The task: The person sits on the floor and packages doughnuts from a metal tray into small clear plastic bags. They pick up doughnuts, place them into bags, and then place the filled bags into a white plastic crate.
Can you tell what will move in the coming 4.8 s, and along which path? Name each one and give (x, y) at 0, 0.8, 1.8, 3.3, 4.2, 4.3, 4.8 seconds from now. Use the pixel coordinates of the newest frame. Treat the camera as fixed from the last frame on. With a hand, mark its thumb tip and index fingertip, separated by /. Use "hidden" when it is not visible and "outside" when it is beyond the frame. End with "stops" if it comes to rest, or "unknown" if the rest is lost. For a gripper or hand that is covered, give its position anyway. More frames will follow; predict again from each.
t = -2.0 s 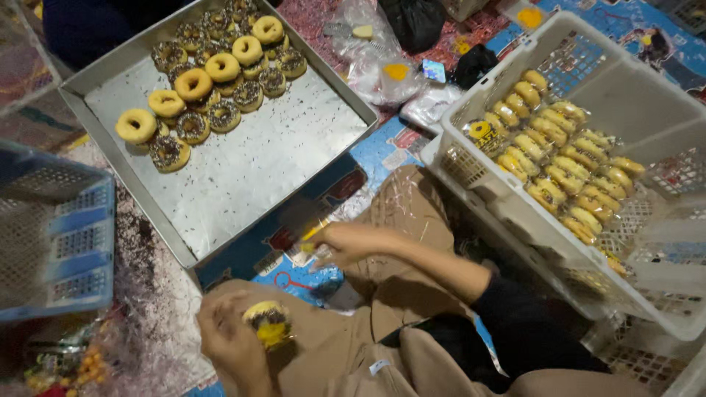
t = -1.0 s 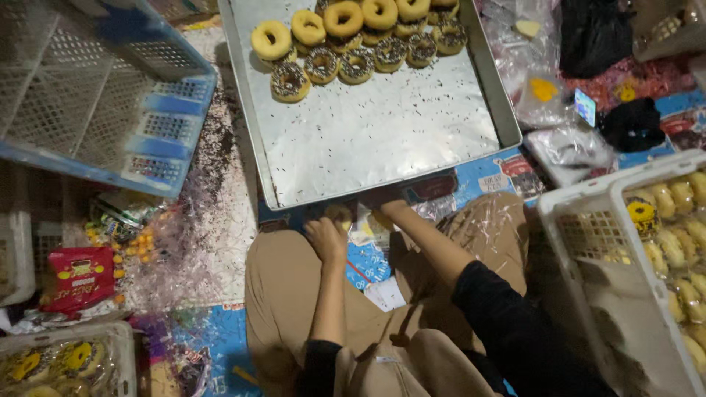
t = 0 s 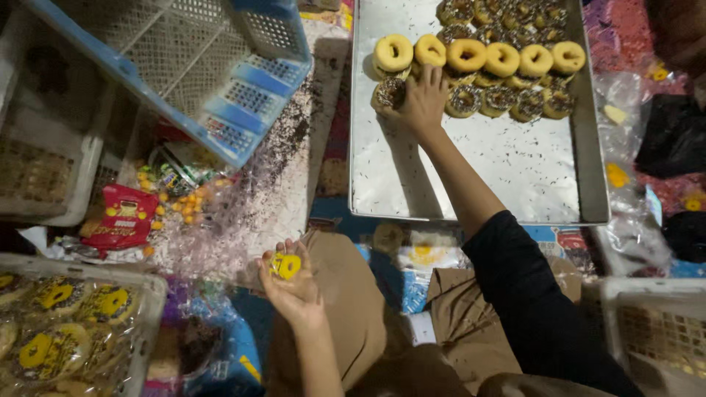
chocolate sprinkle doughnut: (388, 96) (399, 281) (423, 297) (473, 321) (375, 263) (364, 263) (381, 233)
clear bag with yellow label: (285, 265) (358, 240) (363, 258) (460, 311) (372, 261) (362, 261) (380, 232)
left hand: (257, 260)/(266, 250) (351, 262)/(359, 244) (452, 330)/(406, 241) (473, 369)/(485, 360) (386, 255)/(379, 258) (363, 267)/(355, 272) (378, 236)/(365, 240)
right hand: (377, 110)/(409, 75) (410, 320)/(427, 280) (447, 348)/(473, 310) outside/(546, 386) (406, 284)/(406, 267) (391, 271)/(388, 273) (414, 238)/(426, 228)

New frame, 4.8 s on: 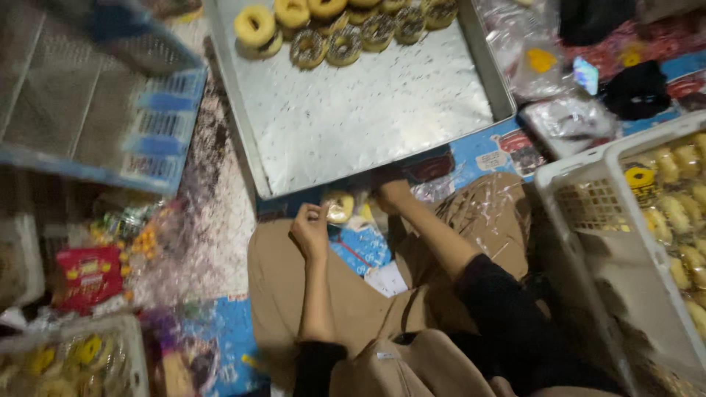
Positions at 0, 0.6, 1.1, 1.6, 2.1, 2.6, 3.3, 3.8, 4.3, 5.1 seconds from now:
chocolate sprinkle doughnut: (338, 206) (342, 211) (339, 216) (339, 216) (339, 216) (339, 216) (339, 216) (339, 216) (339, 216) (334, 295)
chocolate sprinkle doughnut: (308, 49) (308, 49) (308, 49) (306, 62) (360, 240) (389, 238) (363, 253) (347, 262) (343, 245) (336, 308)
clear bag with yellow label: (338, 206) (342, 211) (339, 216) (339, 216) (339, 216) (339, 216) (339, 216) (339, 216) (339, 216) (334, 295)
clear bag with yellow label: hidden hidden (438, 175) (243, 245) (296, 219) (390, 248) (363, 260) (347, 267) (342, 247) (342, 310)
left hand: (326, 211)/(317, 220) (372, 215)/(368, 210) (399, 242)/(397, 220) (213, 256)/(224, 240) (277, 230)/(291, 198) (369, 242)/(349, 223) (416, 324)/(413, 321) (315, 233)/(318, 237) (322, 253)/(315, 258) (363, 293)/(336, 248)
right hand: (368, 199)/(377, 185) (365, 189)/(362, 176) (412, 233)/(424, 201) (295, 77)/(298, 41) (359, 258)/(392, 180) (402, 272)/(422, 232) (430, 300)/(425, 294) (371, 242)/(360, 227) (345, 246)/(357, 239) (334, 313)/(334, 267)

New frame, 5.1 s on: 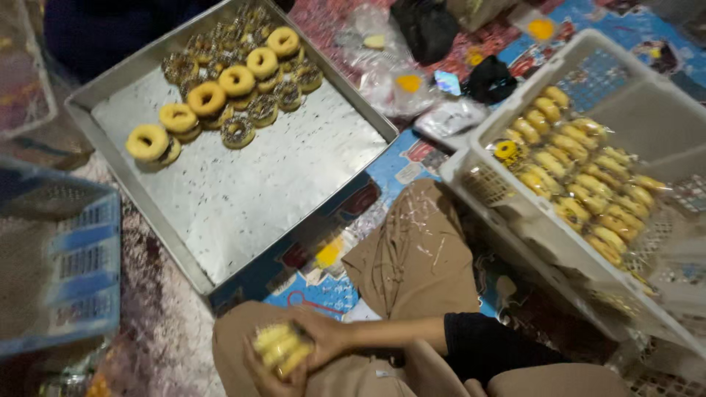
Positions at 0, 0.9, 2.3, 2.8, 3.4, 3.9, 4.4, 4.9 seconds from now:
bagged sprinkle doughnut: (272, 339) outside hidden hidden hidden hidden hidden hidden
chocolate sprinkle doughnut: (282, 350) outside hidden hidden hidden hidden hidden hidden
chocolate sprinkle doughnut: (293, 361) outside hidden hidden hidden hidden hidden hidden
chocolate sprinkle doughnut: (237, 131) (237, 131) (237, 131) (237, 131) (237, 131) (232, 201) (260, 281) (364, 333)
clear bag with yellow label: (282, 350) outside hidden hidden hidden hidden hidden hidden
clear bag with yellow label: (293, 361) outside hidden hidden hidden hidden hidden hidden
clear bag with yellow label: hidden hidden hidden (318, 260) (212, 292) (168, 305) (238, 295) (362, 365)
left hand: (300, 335)/(265, 303) (372, 292)/(370, 275) (356, 291)/(351, 283) (309, 284)/(295, 282) (185, 303)/(192, 286) (146, 330)/(154, 309) (222, 307)/(202, 281) (312, 332)/(315, 322)
right hand: (293, 367)/(277, 321) (693, 229)/outside (354, 260)/(350, 252) (320, 250)/(314, 244) (272, 237)/(257, 216) (225, 224)/(194, 169) (279, 314)/(253, 258) (343, 333)/(307, 307)

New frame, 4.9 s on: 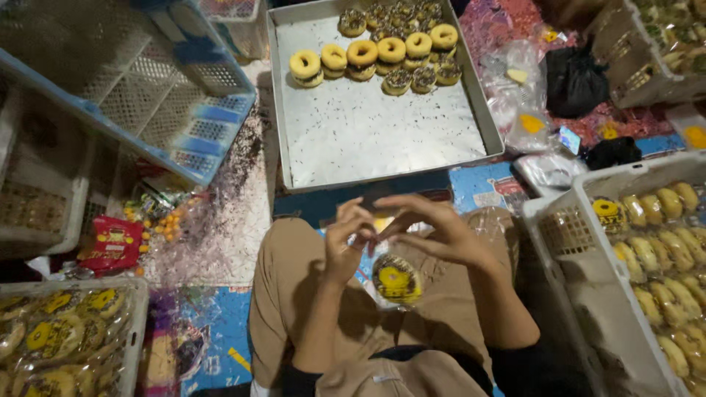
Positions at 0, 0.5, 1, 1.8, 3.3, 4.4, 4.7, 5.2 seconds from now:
chocolate sprinkle doughnut: (395, 279) (358, 255) (331, 238) (339, 218) hidden hidden (337, 214) (337, 214)
chocolate sprinkle doughnut: (396, 82) (396, 82) (396, 82) (396, 82) (348, 211) (339, 208) (398, 271) (406, 248)
clear bag with yellow label: (395, 279) (378, 223) (331, 235) (339, 217) hidden hidden (337, 214) (337, 214)
clear bag with yellow label: hidden hidden hidden hidden (308, 188) (334, 206) (395, 265) (403, 237)
left hand: (372, 233)/(374, 233) (374, 238)/(370, 227) (316, 204)/(314, 208) (347, 216)/(337, 218) (296, 200)/(303, 180) (349, 212)/(345, 182) (382, 224)/(384, 220) (399, 230)/(392, 224)
right hand: (396, 246)/(383, 208) (389, 243)/(392, 236) (344, 214)/(341, 209) (373, 209)/(372, 200) (342, 214)/(368, 149) (379, 223)/(406, 184) (401, 239)/(386, 194) (404, 246)/(405, 239)

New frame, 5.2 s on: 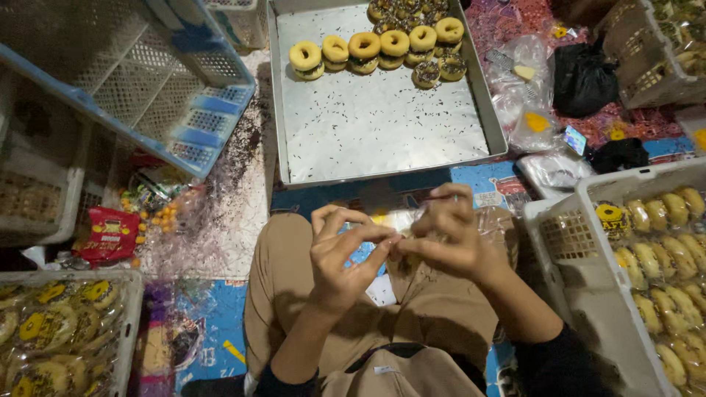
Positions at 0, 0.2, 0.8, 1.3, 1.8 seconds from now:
chocolate sprinkle doughnut: (406, 256) (372, 264) (312, 256) (334, 207) (334, 203)
clear bag with yellow label: (404, 251) (371, 257) (312, 255) (333, 206) (334, 203)
left hand: (399, 238)/(391, 232) (370, 248)/(368, 249) (300, 251)/(297, 261) (325, 210)/(316, 209) (427, 223)/(439, 215)
right hand: (403, 251)/(405, 245) (430, 203)/(432, 198) (333, 264)/(332, 274) (364, 201)/(368, 191) (416, 232)/(416, 221)

